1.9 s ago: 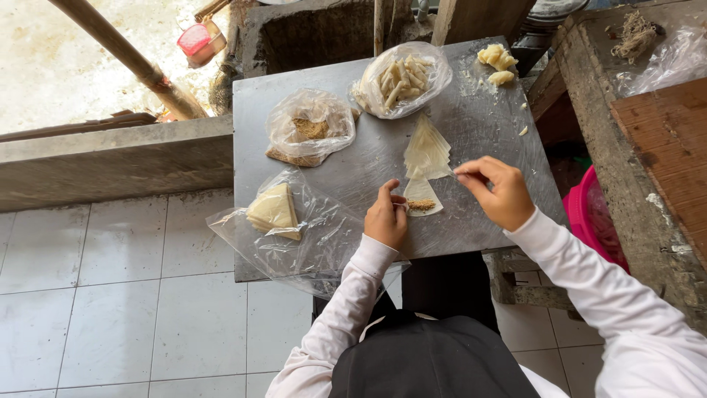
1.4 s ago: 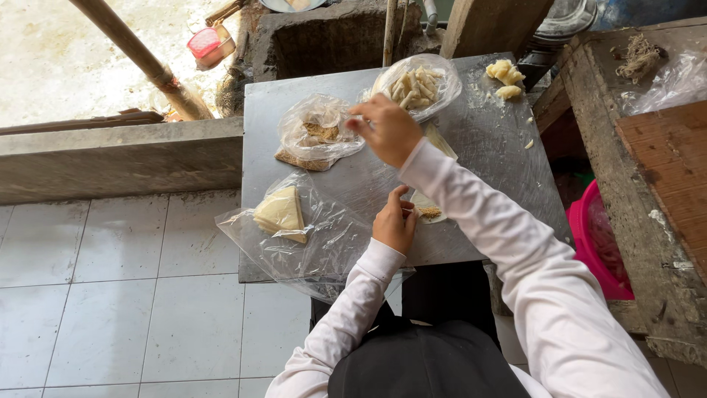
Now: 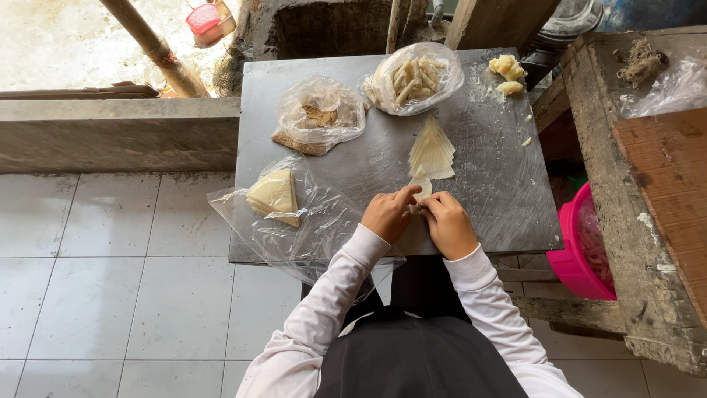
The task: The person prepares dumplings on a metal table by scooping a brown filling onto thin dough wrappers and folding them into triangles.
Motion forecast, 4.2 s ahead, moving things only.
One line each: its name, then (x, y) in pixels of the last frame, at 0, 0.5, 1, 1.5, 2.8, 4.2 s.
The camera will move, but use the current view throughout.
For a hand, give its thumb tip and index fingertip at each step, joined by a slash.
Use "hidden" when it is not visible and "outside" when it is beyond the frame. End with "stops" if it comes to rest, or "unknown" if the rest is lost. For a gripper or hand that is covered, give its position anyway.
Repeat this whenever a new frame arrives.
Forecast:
thin triangular dough wrapper: (420, 193) (420, 198) (422, 200) (418, 195) (418, 194) (415, 81)
left hand: (408, 211)/(417, 190) (415, 211)/(414, 192) (412, 202)/(416, 187) (413, 195)/(406, 176) (414, 194)/(415, 179) (374, 136)/(351, 117)
right hand: (424, 209)/(421, 201) (424, 208)/(423, 203) (423, 203)/(427, 198) (419, 197)/(427, 194) (421, 199)/(426, 193) (411, 80)/(431, 58)

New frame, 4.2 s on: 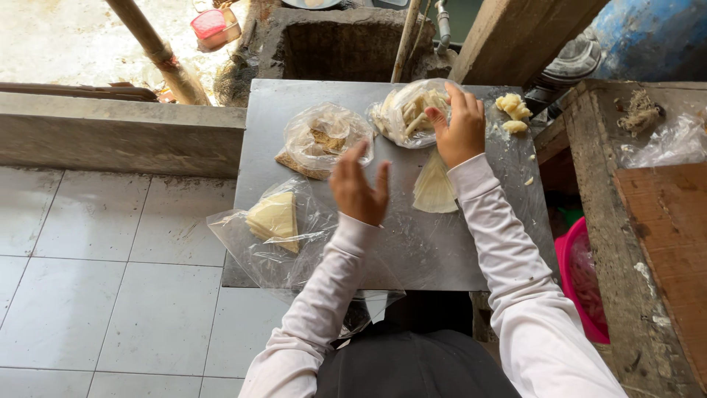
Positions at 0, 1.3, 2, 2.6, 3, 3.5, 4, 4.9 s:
small clear plastic spoon: hidden (339, 155) (343, 154) (394, 160) (455, 194) (453, 192) (461, 193) (329, 146)
left hand: (387, 164)/(365, 143) (321, 180)/(282, 156) (321, 181)/(284, 156) (359, 186)/(343, 163) (418, 200)/(408, 175) (418, 192)/(413, 169) (419, 190)/(413, 167) (422, 197)/(420, 185)
right hand: (427, 108)/(450, 87) (352, 157)/(350, 157) (351, 156)/(352, 153) (418, 173)/(414, 168) (471, 200)/(466, 197) (475, 195)/(469, 190) (490, 201)/(481, 194) (330, 135)/(345, 133)

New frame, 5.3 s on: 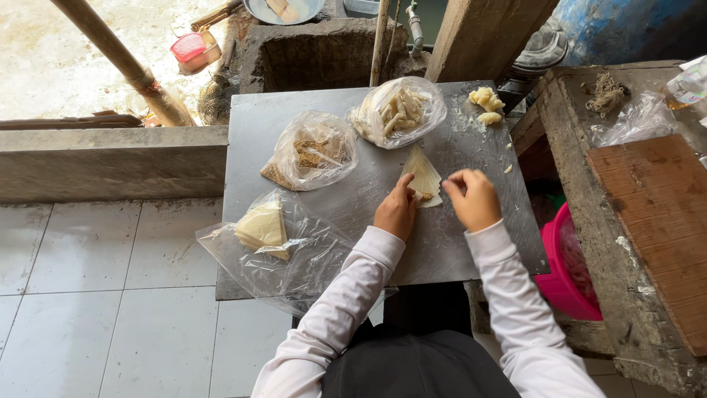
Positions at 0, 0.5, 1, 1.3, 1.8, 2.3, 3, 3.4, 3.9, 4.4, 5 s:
thin triangular dough wrapper: (422, 185) (421, 183) (424, 181) (422, 182) (415, 174) (423, 182) (418, 176) stops
left hand: (413, 199)/(410, 174) (417, 200)/(418, 180) (414, 195)/(424, 181) (418, 194)/(421, 181) (421, 188)/(406, 172) (416, 188)/(420, 178) (414, 180)/(405, 167) (413, 174)/(414, 166) stops
right hand: (442, 182)/(449, 179) (426, 197)/(431, 193) (423, 206)/(427, 197) (424, 201)/(428, 195) (422, 189)/(428, 180) (427, 191)/(430, 187) (424, 183)/(430, 178) (425, 180)/(429, 174) stops

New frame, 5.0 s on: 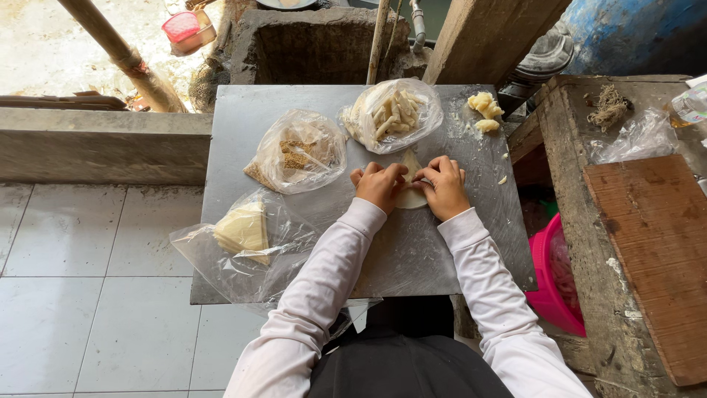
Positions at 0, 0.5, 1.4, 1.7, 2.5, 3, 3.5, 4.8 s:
small clear plastic spoon: (305, 156) (305, 156) (302, 162) (311, 159) (318, 164) (317, 167) (329, 164) (425, 194)
left hand: (403, 182)/(405, 171) (397, 169)/(388, 157) (397, 203)/(391, 187) (398, 206)/(393, 192) (396, 208)/(392, 200) (394, 208)/(389, 202) (395, 200)/(386, 189) (389, 195)/(388, 170)
right hand: (415, 186)/(417, 179) (408, 176)/(416, 168) (309, 171)/(319, 160) (316, 168)/(321, 160) (326, 169)/(330, 166) (323, 173)/(327, 170) (341, 168)/(342, 167) (448, 196)/(445, 193)

